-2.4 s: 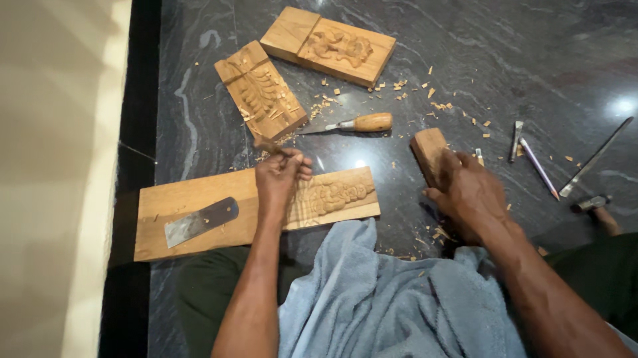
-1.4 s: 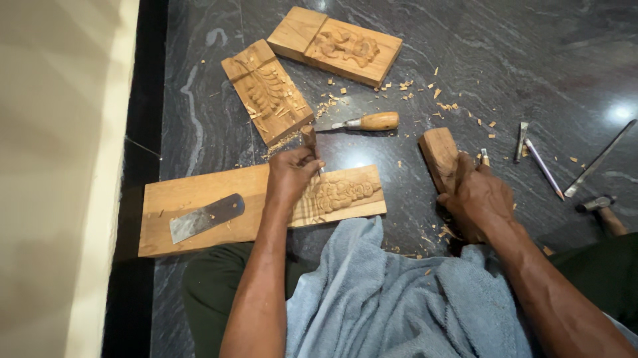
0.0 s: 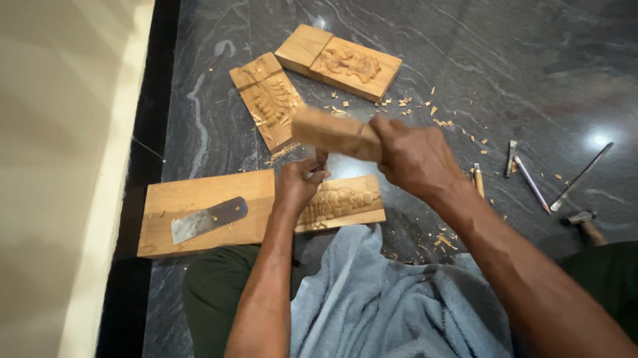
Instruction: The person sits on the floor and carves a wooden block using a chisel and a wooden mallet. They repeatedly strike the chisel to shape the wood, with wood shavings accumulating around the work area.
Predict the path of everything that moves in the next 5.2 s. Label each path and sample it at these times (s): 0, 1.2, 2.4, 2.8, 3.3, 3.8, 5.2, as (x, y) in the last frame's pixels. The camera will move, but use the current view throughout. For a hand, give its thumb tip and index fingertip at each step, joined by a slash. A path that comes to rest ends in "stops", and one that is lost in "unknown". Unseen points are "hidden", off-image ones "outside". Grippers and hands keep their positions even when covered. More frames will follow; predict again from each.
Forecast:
wooden block mallet: (341, 135) (331, 134) (408, 139) (405, 139) (334, 141) (389, 149) (399, 137)
small chisel with dark wooden handle: (321, 161) (318, 161) (314, 155) (317, 160) (317, 167) (301, 151) (311, 150)
left hand: (328, 175)/(324, 164) (323, 173)/(320, 167) (324, 169)/(323, 166) (324, 173)/(323, 164) (324, 175)/(323, 166) (315, 158)/(315, 156) (320, 161)/(320, 159)
right hand: (381, 158)/(379, 125) (370, 160)/(360, 112) (402, 186)/(432, 144) (399, 187)/(429, 141) (363, 179)/(361, 123) (388, 194)/(416, 141) (388, 188)/(422, 136)

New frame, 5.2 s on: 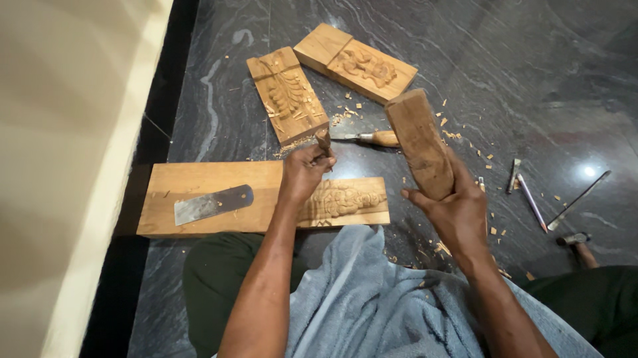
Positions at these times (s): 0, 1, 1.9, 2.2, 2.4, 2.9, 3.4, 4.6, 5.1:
wooden block mallet: (420, 144) (414, 144) (399, 137) (406, 141) (403, 141) (393, 140) (373, 130) (416, 136) (424, 127)
small chisel with dark wooden handle: (325, 148) (334, 156) (325, 148) (331, 154) (333, 156) (336, 158) (338, 161) (328, 159) (331, 159)
left hand: (333, 160)/(333, 158) (337, 170)/(336, 160) (336, 161)/(335, 158) (334, 168)/(332, 163) stops
right hand: (403, 193)/(442, 145) (400, 194)/(436, 143) (391, 186)/(429, 128) (399, 188)/(439, 131) (397, 188)/(437, 130) (389, 188)/(426, 130) (387, 170)/(395, 122) (402, 185)/(450, 129) (407, 181)/(461, 120)

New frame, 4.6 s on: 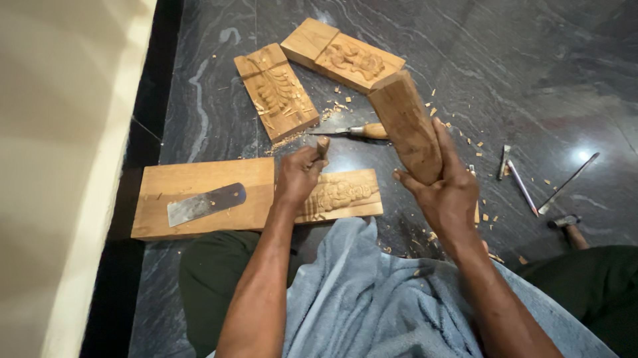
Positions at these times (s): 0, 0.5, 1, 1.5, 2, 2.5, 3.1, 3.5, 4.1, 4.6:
wooden block mallet: (406, 126) (413, 117) (404, 123) (373, 123) (354, 133) (397, 129) (388, 130) (357, 117) (338, 146) (445, 151)
small chisel with dark wooden handle: (321, 153) (324, 153) (324, 152) (328, 158) (327, 159) (310, 149) (321, 152) (323, 155) (322, 163) (275, 124)
left hand: (324, 162)/(323, 156) (327, 166)/(325, 158) (328, 166)/(325, 161) (329, 168)/(328, 163) (328, 170)/(330, 162) (319, 159)/(319, 156) (325, 166)/(325, 163) (328, 167)/(323, 165) (326, 169)/(325, 163) (294, 127)/(283, 105)
right hand: (394, 177)/(439, 119) (398, 172)/(449, 108) (391, 176)/(439, 111) (376, 172)/(404, 109) (375, 171)/(377, 123) (389, 180)/(432, 121) (384, 182)/(423, 119) (360, 171)/(388, 104) (372, 172)/(363, 123) (429, 198)/(462, 155)

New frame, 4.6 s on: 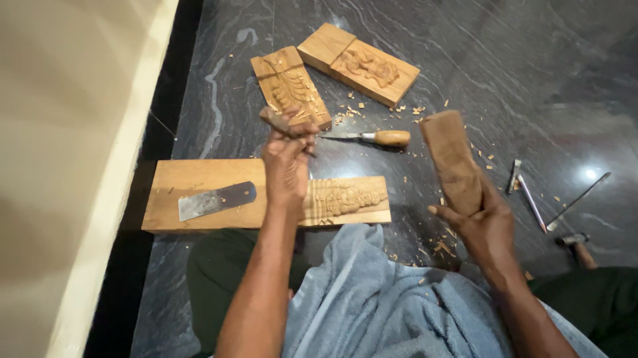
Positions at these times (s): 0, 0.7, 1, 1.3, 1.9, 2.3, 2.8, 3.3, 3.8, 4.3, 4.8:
wooden block mallet: (452, 163) (467, 156) (466, 153) (468, 152) (460, 153) (424, 160) (431, 157) (414, 161) (445, 150) (442, 148) (426, 151)
small chisel with dark wooden handle: (285, 128) (380, 163) (371, 164) (370, 165) (368, 166) (370, 166) (369, 163) (369, 160) (370, 148) (368, 158) (368, 159)
left hand: (303, 132)/(294, 109) (392, 171)/(397, 157) (386, 166)/(387, 150) (385, 168)/(386, 159) (382, 167)/(385, 162) (381, 171)/(386, 164) (380, 167)/(385, 161) (379, 167)/(385, 159) (385, 160)/(389, 157) (377, 164)/(384, 160) (376, 163)/(384, 156)
right hand: (434, 209)/(468, 167) (438, 192)/(457, 180) (438, 192)/(456, 179) (438, 190)/(459, 177) (430, 193)/(457, 168) (407, 200)/(439, 155) (404, 199)/(430, 171) (402, 198)/(429, 158) (420, 189)/(446, 170) (418, 185)/(440, 168) (405, 190)/(437, 151)

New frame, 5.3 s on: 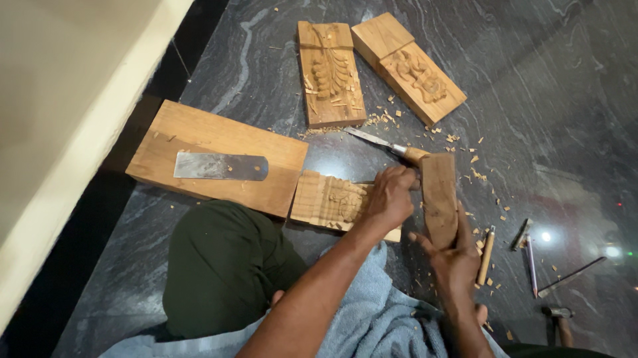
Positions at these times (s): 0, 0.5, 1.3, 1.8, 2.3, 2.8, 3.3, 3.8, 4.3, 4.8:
wooden block mallet: (439, 200) (439, 202) (475, 200) (441, 200) (455, 204) (423, 220) (427, 222) (445, 208) (448, 188) (418, 156)
small chisel with dark wooden handle: (395, 183) (395, 181) (397, 180) (393, 182) (372, 131) (338, 157) (340, 156) (341, 157) (343, 162) (340, 165)
left hand: (404, 190)/(414, 187) (402, 189)/(412, 184) (403, 186)/(413, 184) (405, 188)/(413, 181) (380, 137)/(384, 126) (348, 167)/(338, 161) (353, 167)/(350, 175) (352, 168)/(343, 175) (353, 172)/(343, 181) (351, 172)/(342, 181)
right hand: (416, 234)/(459, 205) (419, 236)/(465, 205) (438, 228)/(468, 212) (420, 234)/(463, 203) (423, 239)/(455, 219) (406, 258)/(439, 226) (410, 260)/(444, 228) (420, 252)/(470, 211) (416, 244)/(483, 188) (402, 219)/(469, 154)

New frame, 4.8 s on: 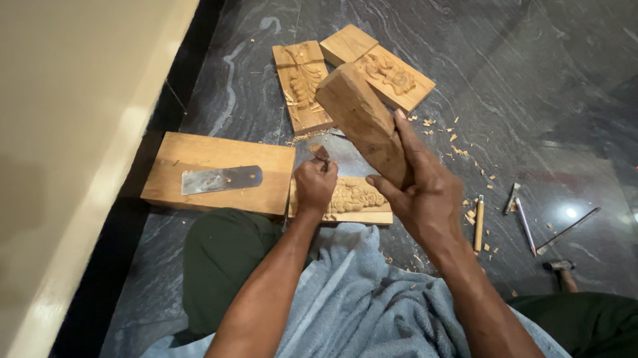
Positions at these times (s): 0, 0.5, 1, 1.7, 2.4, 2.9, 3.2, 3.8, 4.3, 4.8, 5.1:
wooden block mallet: (365, 124) (346, 144) (345, 148) (414, 162) (407, 158) (381, 148) (398, 150) (393, 148) (372, 149) (396, 140) (382, 141)
small chisel with dark wooden handle: (322, 157) (332, 163) (331, 164) (325, 147) (340, 155) (344, 161) (331, 143) (342, 153) (340, 160) (338, 151) (343, 154)
left hand: (333, 162)/(328, 171) (338, 164)/(334, 169) (338, 166)/(335, 167) (337, 157)/(335, 161) (348, 167)/(339, 161) (349, 172)/(345, 162) (346, 157)/(342, 155) (348, 167)/(344, 154) (350, 169)/(347, 156) (347, 167)/(342, 163) (348, 168)/(342, 161)
right hand: (368, 181)/(401, 113) (371, 174)/(363, 126) (374, 187)/(369, 137) (400, 202)/(436, 160) (396, 201)/(431, 154) (387, 196)/(405, 147) (394, 196)/(426, 144) (389, 194)/(424, 142) (387, 196)/(402, 148) (393, 189)/(431, 137) (383, 190)/(413, 138)

